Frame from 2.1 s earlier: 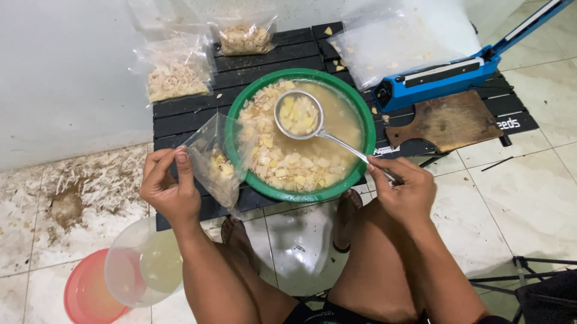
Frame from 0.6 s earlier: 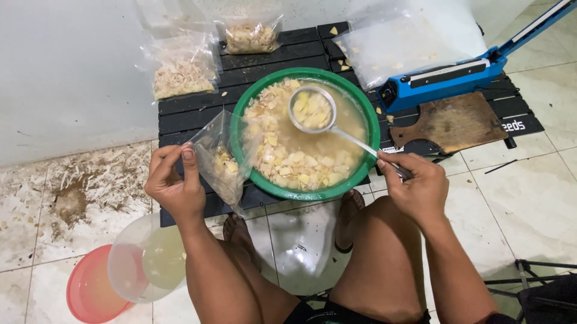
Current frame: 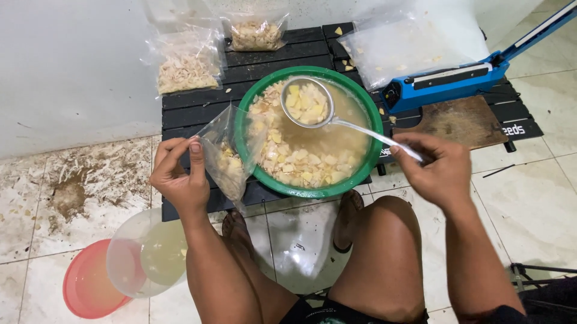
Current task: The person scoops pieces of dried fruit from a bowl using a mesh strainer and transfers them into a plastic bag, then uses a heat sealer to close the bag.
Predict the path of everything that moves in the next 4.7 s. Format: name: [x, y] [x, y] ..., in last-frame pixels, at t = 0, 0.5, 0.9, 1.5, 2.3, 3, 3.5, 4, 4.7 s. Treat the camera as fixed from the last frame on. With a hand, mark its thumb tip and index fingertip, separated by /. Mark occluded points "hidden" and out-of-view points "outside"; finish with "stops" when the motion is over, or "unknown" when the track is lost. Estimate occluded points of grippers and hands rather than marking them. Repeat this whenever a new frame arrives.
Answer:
metal mesh strainer: [318, 110] [266, 119] [243, 140] [228, 145] [231, 144] [240, 148] [223, 126] [210, 124] [173, 132]
clear plastic bag of fruit pieces: [229, 153] [225, 167] [224, 167] [216, 169] [212, 173] [216, 175] [206, 158] [202, 142] [183, 150]
left hand: [194, 140]/[195, 136] [194, 145]/[192, 140] [195, 144]/[194, 138] [181, 145]/[183, 139] [181, 135]/[187, 133] [200, 137]/[208, 138] [230, 161]/[213, 167] [215, 159]/[215, 156] [142, 164]/[141, 166]
right hand: [397, 149]/[395, 139] [368, 106]/[369, 99] [324, 116]/[328, 104] [297, 139]/[310, 135] [314, 132]/[311, 136] [334, 139]/[321, 146] [330, 110]/[320, 120] [300, 104]/[285, 111] [268, 119]/[262, 130]

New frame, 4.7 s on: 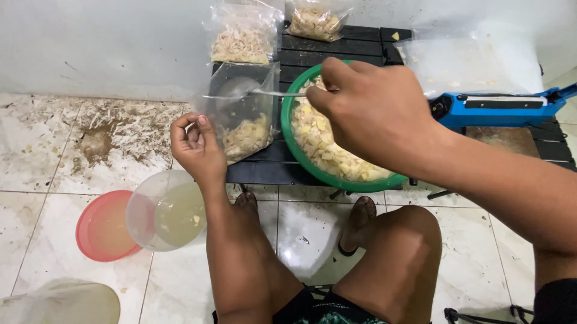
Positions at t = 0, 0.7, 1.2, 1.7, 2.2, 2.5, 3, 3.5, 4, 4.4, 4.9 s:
metal mesh strainer: [250, 90] [239, 110] [240, 86] [320, 37] [360, 123] [363, 126] [365, 128] [372, 134] stops
clear plastic bag of fruit pieces: [240, 113] [231, 114] [226, 113] [231, 115] [236, 114] [240, 112] [264, 107] [383, 132] [445, 161] [465, 150] [532, 151]
left hand: [201, 118]/[199, 119] [195, 118]/[193, 118] [188, 114]/[186, 115] [192, 114]/[189, 116] [198, 112]/[195, 113] [196, 110]/[194, 112] [229, 92]/[225, 100] [329, 83]/[330, 82] [381, 96]/[367, 97] [418, 94]/[417, 98] [523, 64]/[518, 75]
right hand: [343, 96]/[334, 105] [292, 39]/[269, 44] [306, 31]/[309, 46] [416, 65]/[414, 58] [429, 156]/[422, 151] [436, 155]/[430, 151] [440, 161]/[445, 151] [401, 187]/[404, 153] [535, 164]/[520, 164] [544, 154]/[522, 164] outside/[565, 170]

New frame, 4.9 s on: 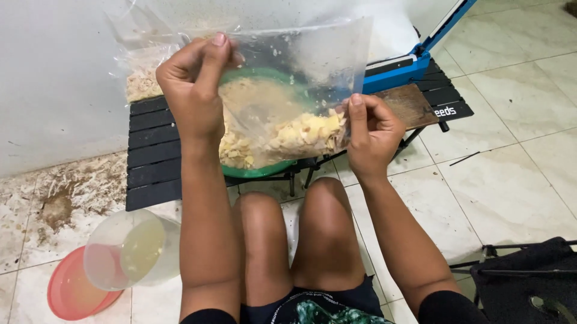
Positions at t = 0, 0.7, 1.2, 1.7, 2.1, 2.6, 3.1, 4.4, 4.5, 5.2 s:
clear plastic bag of fruit pieces: [293, 96] [292, 96] [293, 94] [294, 100] [293, 90] [288, 75] [289, 73] [278, 75] [279, 73] [289, 69]
left hand: [222, 39]/[239, 47] [223, 77]/[213, 70] [220, 76]/[228, 72] [240, 85]/[229, 61] [262, 135]/[266, 104] [300, 107]/[285, 93] [302, 93]/[291, 84] [279, 83]/[295, 69] [279, 82]/[294, 68] [255, 91]/[273, 90]
right hand: [356, 97]/[344, 103] [356, 87]/[345, 95] [350, 95]/[340, 104] [351, 106]/[341, 112] [353, 94]/[343, 103] [338, 46]/[335, 50] [316, 79]/[329, 49] [277, 52]/[282, 37] [278, 51]/[283, 37] [288, 40]/[296, 33]

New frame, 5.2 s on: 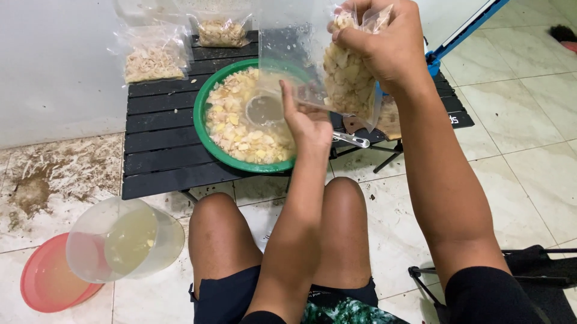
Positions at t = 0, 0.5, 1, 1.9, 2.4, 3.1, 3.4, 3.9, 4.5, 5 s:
clear plastic bag of fruit pieces: [325, 63] [324, 63] [324, 65] [323, 59] [321, 56] [319, 53] [318, 53] [316, 53] [312, 53] [311, 53]
left hand: [283, 82]/[300, 83] [274, 86]/[275, 84] [285, 94]/[291, 84] [286, 94]/[297, 75] [289, 90]/[302, 70] [289, 92]/[302, 69] [288, 93]/[300, 71] [287, 98]/[296, 73] stops
right hand: [334, 32]/[343, 26] [337, 39]/[341, 25] [344, 39]/[350, 26] [339, 32]/[359, 10] [332, 29]/[353, 1] [323, 27]/outside [320, 24]/outside [313, 24]/outside [305, 25]/outside [303, 25]/outside

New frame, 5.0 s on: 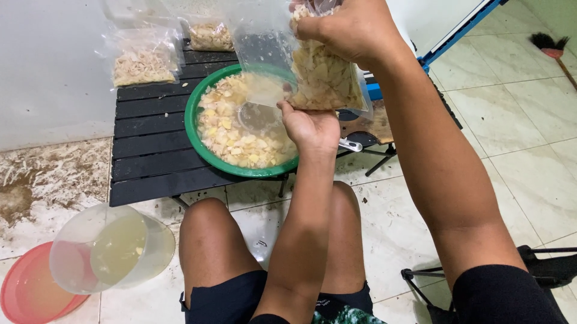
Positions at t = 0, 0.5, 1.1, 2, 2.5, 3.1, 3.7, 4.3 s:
clear plastic bag of fruit pieces: [305, 58] [304, 57] [306, 57] [310, 65] [310, 65] stops
left hand: [280, 104]/[290, 78] [278, 104]/[292, 77] [280, 103]/[289, 77] [285, 107]/[301, 82] [286, 107]/[300, 83] [287, 106]/[305, 82] [287, 109]/[304, 86] [284, 101]/[305, 79]
right hand: [297, 30]/outside [295, 31]/outside [296, 29]/outside [306, 38]/[305, 23] [307, 40]/[307, 25] [310, 40]/[310, 26] [311, 46]/[309, 34] [319, 41]/[318, 24]

